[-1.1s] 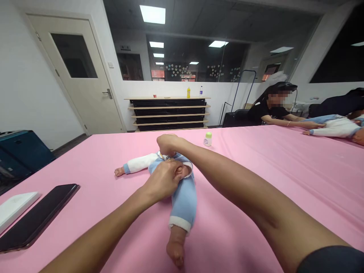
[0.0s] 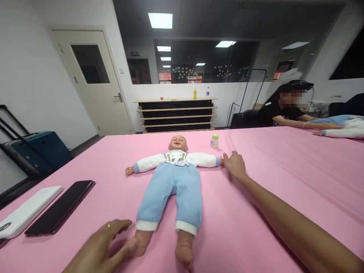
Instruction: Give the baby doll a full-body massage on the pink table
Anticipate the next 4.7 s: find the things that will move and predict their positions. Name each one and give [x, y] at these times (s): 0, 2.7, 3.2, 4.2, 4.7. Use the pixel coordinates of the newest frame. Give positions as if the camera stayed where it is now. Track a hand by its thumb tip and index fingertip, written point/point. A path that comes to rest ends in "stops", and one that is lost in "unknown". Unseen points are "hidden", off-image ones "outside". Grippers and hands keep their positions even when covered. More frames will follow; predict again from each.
left hand: [126, 232]/[130, 215] [164, 140]/[163, 140] [150, 140]/[149, 139] [179, 151]/[177, 148] [141, 156]/[138, 157]
right hand: [224, 156]/[229, 155] [216, 182]/[210, 177] [218, 201]/[214, 203] [189, 172]/[183, 170] unknown

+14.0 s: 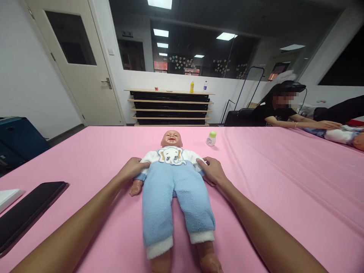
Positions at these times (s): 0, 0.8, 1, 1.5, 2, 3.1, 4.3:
left hand: [151, 165]/[145, 168] [138, 169]/[140, 159] [167, 150]/[170, 139] [221, 153]/[219, 154] [216, 153]/[214, 155] [219, 161]/[216, 159] [217, 163]/[216, 160]
right hand: [199, 161]/[201, 164] [204, 167]/[212, 158] [204, 165]/[216, 162] [213, 161]/[221, 150] [220, 152]/[218, 148] [220, 153]/[216, 153] [219, 151]/[217, 155]

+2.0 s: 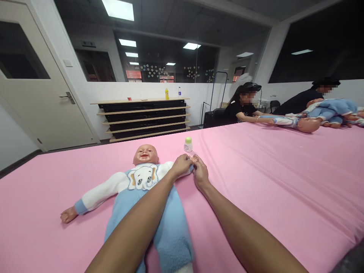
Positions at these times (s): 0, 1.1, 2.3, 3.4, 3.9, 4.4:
left hand: [191, 161]/[191, 163] [195, 169]/[192, 167] stops

